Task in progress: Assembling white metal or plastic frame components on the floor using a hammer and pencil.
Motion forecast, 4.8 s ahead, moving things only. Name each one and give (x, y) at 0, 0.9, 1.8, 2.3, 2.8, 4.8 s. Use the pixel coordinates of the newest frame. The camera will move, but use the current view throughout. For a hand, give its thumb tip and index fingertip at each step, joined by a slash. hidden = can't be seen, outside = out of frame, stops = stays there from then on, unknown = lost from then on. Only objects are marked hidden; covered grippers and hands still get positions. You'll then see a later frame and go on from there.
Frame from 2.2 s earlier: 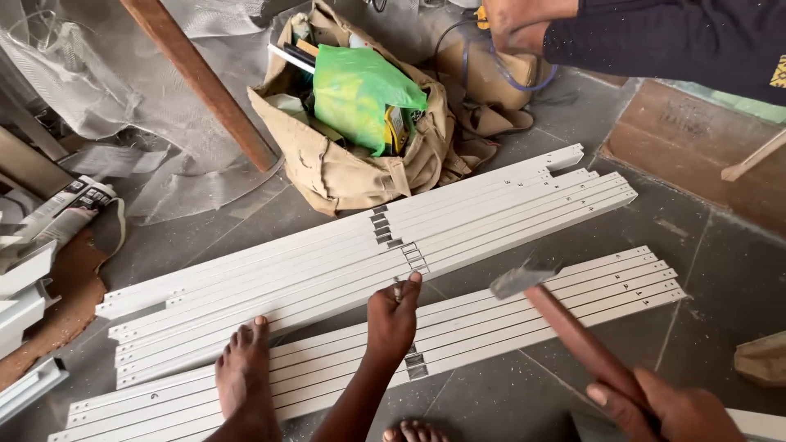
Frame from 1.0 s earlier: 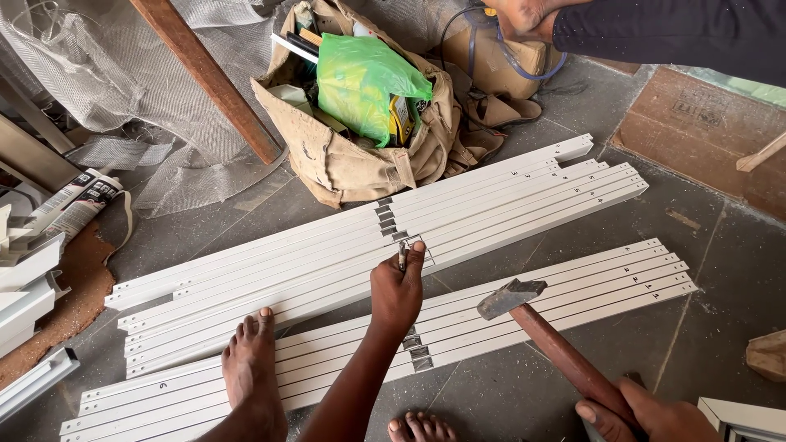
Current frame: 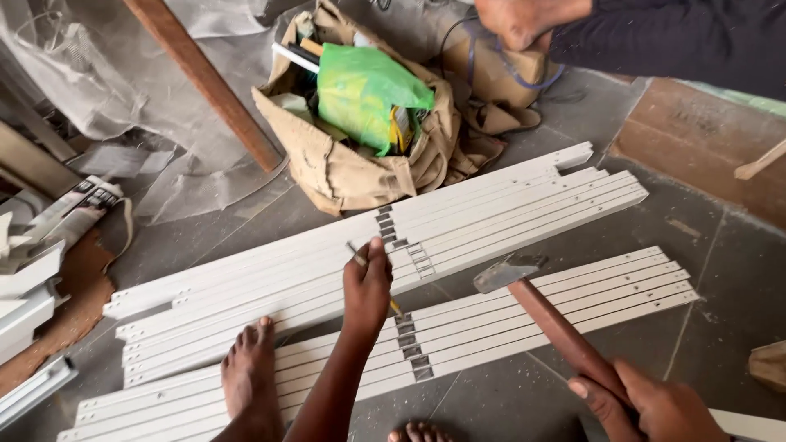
wooden-handled hammer: (562, 334) (556, 344) (551, 319) (525, 315) (552, 341) hidden
thin yellow-handled chisel tool: (376, 280) (384, 255) (415, 267) (398, 274) (323, 303) outside
left hand: (377, 242)/(386, 275) (398, 240)/(405, 263) (428, 259)/(426, 272) (418, 263)/(415, 268) (292, 270)/(310, 289) (271, 354)/(258, 326)
right hand: (581, 388)/(597, 387) (580, 394)/(593, 395) (584, 375)/(603, 373) (550, 358)/(574, 363) (582, 394)/(599, 394) unknown

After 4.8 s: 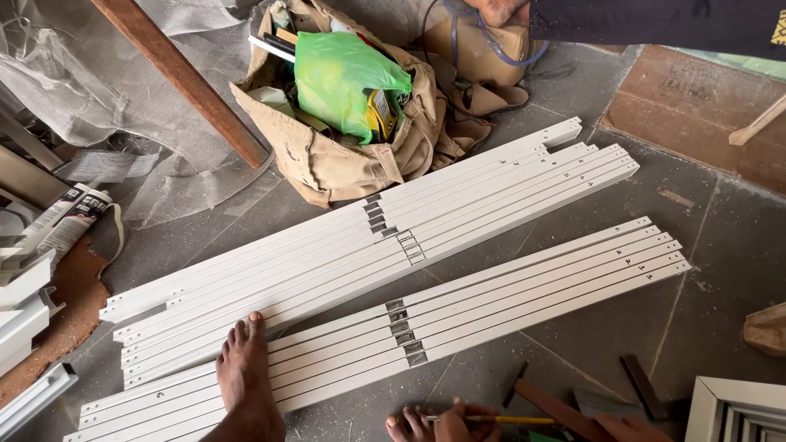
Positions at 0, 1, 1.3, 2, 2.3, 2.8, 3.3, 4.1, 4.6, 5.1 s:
thin yellow-handled chisel tool: (485, 419) (476, 422) (452, 412) (462, 360) (444, 377) (441, 385) stops
white notched frame bar: (416, 359) (416, 359) (416, 359) (416, 359) (416, 359) (402, 340) (411, 364) (421, 379) stops
left hand: (264, 342)/(249, 315) (267, 313)/(247, 316) (245, 304)/(230, 319) (354, 379)/(343, 373) (327, 389)/(321, 370) (317, 375)/(315, 364) (334, 402)/(326, 398) (297, 385)/(305, 365) (301, 378)/(304, 378) (299, 379)/(299, 383)

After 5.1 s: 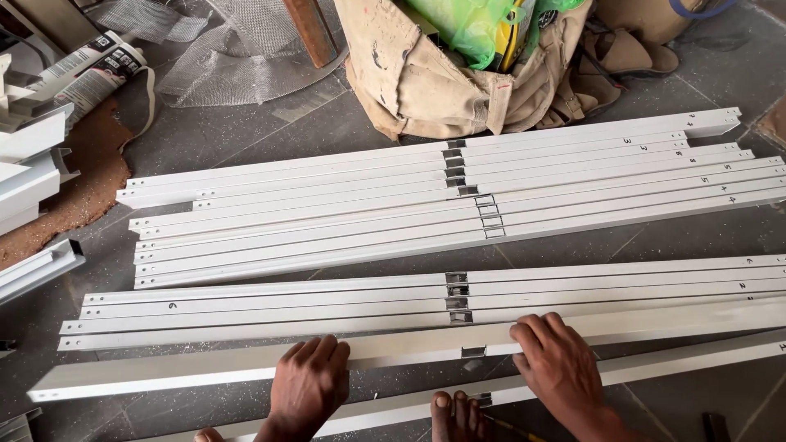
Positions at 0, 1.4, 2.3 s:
white notched frame bar: (472, 344) (477, 375) (477, 375)
white notched frame bar: (461, 317) (464, 328) (473, 353)
left hand: (338, 355)/(337, 361) (342, 335)/(345, 338) (357, 329)/(347, 313)
right hand: (517, 358)/(514, 333) (516, 344)/(515, 323) (509, 321)/(517, 305)

